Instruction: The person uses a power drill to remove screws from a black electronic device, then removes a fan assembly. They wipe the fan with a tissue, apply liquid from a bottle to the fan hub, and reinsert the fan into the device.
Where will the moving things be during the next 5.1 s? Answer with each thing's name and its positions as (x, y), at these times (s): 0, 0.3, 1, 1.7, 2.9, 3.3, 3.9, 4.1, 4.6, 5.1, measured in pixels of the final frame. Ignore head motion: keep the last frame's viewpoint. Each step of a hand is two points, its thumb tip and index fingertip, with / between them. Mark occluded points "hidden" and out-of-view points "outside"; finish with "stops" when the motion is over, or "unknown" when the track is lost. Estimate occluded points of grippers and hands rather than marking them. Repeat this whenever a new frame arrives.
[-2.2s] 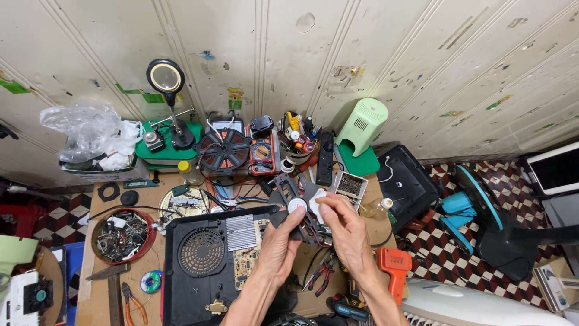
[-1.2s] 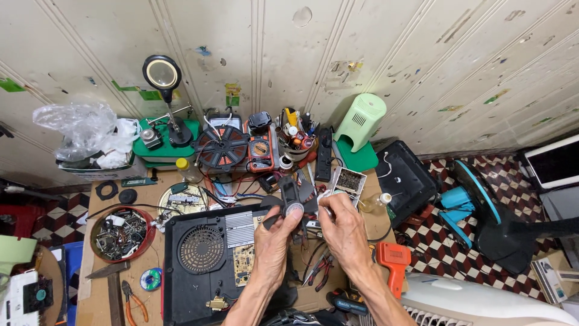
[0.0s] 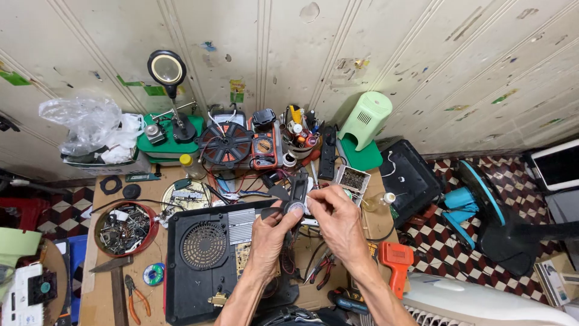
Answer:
white tissue: (308, 206) (317, 201) (313, 202) (319, 205) (314, 193) (312, 208) (321, 214) (322, 202) (316, 215) (319, 222)
left hand: (299, 213)/(302, 207) (300, 211)/(305, 205) (302, 211)/(306, 206) (282, 211)/(289, 208) (296, 225)/(292, 212) (289, 219)/(294, 214) (289, 221)/(299, 223) (286, 222)/(292, 220) (297, 225)/(302, 217) (293, 227)/(298, 219)
right hand: (310, 203)/(311, 198) (317, 197)/(320, 192) (313, 203)/(313, 198) (319, 208)/(319, 206) (317, 196)/(320, 191) (311, 210)/(313, 205) (320, 215)/(322, 210) (321, 202)/(325, 196) (311, 214)/(312, 207) (310, 218)/(312, 203)

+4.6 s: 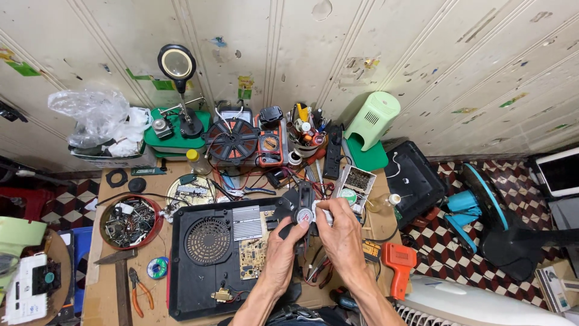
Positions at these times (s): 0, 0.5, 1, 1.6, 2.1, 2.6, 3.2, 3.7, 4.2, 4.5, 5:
black cooling fan assembly: (304, 216) (303, 218) (303, 219) (298, 221) (295, 230) (299, 229) (332, 223) (324, 222) (319, 224) stops
white tissue: (323, 213) (326, 220) (327, 214) (320, 218) (330, 203) hidden hidden hidden hidden hidden hidden
left hand: (304, 223)/(309, 215) (300, 224)/(304, 217) (301, 224)/(303, 217) (300, 222)/(303, 222) (296, 227)/(298, 232) (287, 219)/(297, 220) (332, 233)/(326, 220) (306, 229)/(313, 221) (305, 228)/(310, 228) (305, 229)/(310, 230) (306, 231)/(309, 218)
right hand: (318, 211)/(319, 205) (318, 216)/(320, 201) (324, 212)/(327, 201) (309, 214)/(312, 203) (327, 201)/(328, 193) (342, 244)/(341, 236) (387, 221)/(382, 217) (326, 233)/(331, 211) (321, 236)/(325, 214) stops

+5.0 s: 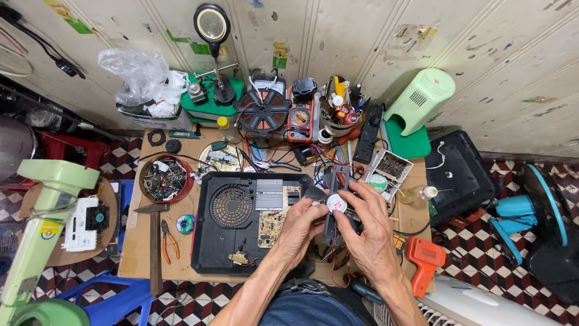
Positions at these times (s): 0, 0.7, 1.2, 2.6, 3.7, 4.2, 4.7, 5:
black cooling fan assembly: (336, 204) (336, 200) (340, 197) (332, 179) (316, 182) (313, 181) (304, 185) (303, 186)
clear oil bottle with white nozzle cap: (415, 195) (415, 195) (415, 195) (446, 175) (447, 200) (434, 196) (453, 190) (439, 187)
left hand: (324, 206)/(330, 194) (331, 209)/(331, 190) (337, 211)/(333, 188) (333, 196)/(328, 174) (315, 200)/(308, 180) (314, 198)/(306, 178) (305, 204)/(300, 178) (304, 205)/(298, 179)
right hand: (337, 216)/(343, 193) (343, 207)/(345, 190) (352, 205)/(349, 192) (457, 176)/(437, 162) (428, 204)/(440, 186) (428, 198)/(422, 181) (449, 193)/(440, 173) (430, 190)/(423, 171)

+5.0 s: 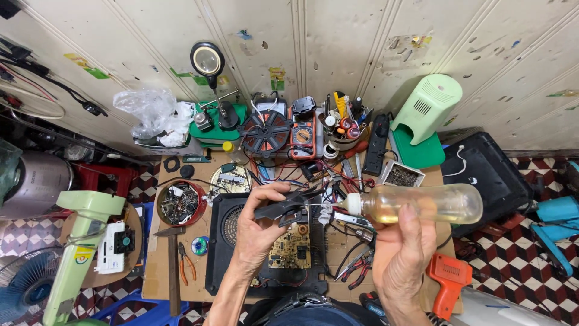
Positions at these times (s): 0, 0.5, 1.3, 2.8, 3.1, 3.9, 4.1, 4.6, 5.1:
black cooling fan assembly: (289, 206) (287, 209) (293, 206) (224, 244) (190, 243) (193, 210) (211, 220) (259, 237) (258, 232)
clear oil bottle with white nozzle cap: (416, 205) (412, 200) (409, 198) (282, 195) (216, 172) (211, 152) stops
left hand: (291, 225)/(282, 200) (287, 222)/(282, 200) (296, 220)/(288, 199) (222, 248)/(222, 242) (186, 248)/(188, 244) (179, 216)/(192, 210) (198, 224)/(211, 217) (243, 240)/(254, 234) (237, 238)/(252, 231)
right hand: (409, 207)/(406, 188) (404, 204)/(404, 185) (404, 200)/(400, 187) (288, 180)/(280, 193) (219, 159)/(212, 173) (226, 192)/(229, 189) (245, 222)/(249, 215) (279, 241)/(282, 225) (277, 235)/(278, 225)

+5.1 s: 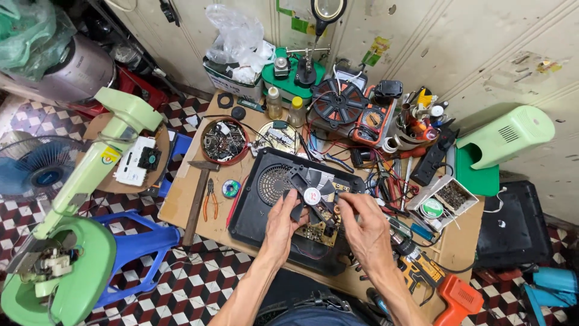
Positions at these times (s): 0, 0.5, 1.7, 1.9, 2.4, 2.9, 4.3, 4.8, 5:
black cooling fan assembly: (312, 196) (298, 184) (288, 191) (284, 192) stops
left hand: (291, 193)/(303, 193) (277, 177)/(290, 179) (273, 197)/(278, 193) (267, 196)/(273, 193) (268, 196)/(270, 192) (262, 208)/(263, 204) (271, 209)/(269, 213) (272, 208)/(287, 165) (272, 211)/(287, 168)
right hand: (343, 204)/(343, 195) (313, 213)/(306, 218) (280, 212)/(277, 216) (277, 211)/(273, 215) (277, 214)/(273, 219) (285, 216)/(278, 221) (275, 222)/(286, 213) (282, 214)/(291, 204) (289, 217)/(299, 209)

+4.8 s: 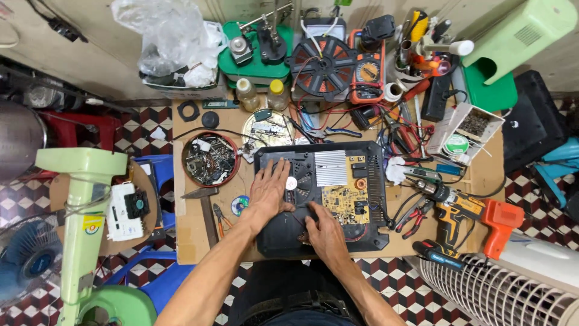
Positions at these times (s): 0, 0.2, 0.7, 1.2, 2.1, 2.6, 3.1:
left hand: (291, 211)/(288, 161) (292, 213)/(288, 162) (303, 200)/(293, 163) (330, 210)/(332, 199) (282, 225)/(274, 216) (294, 220)/(287, 218) (280, 228)/(276, 226)
right hand: (307, 218)/(311, 202) (315, 218)/(320, 202) (377, 242)/(373, 233) (445, 248)/(439, 234) (383, 233)/(377, 226) (493, 238)/(484, 236) (432, 224)/(444, 224)

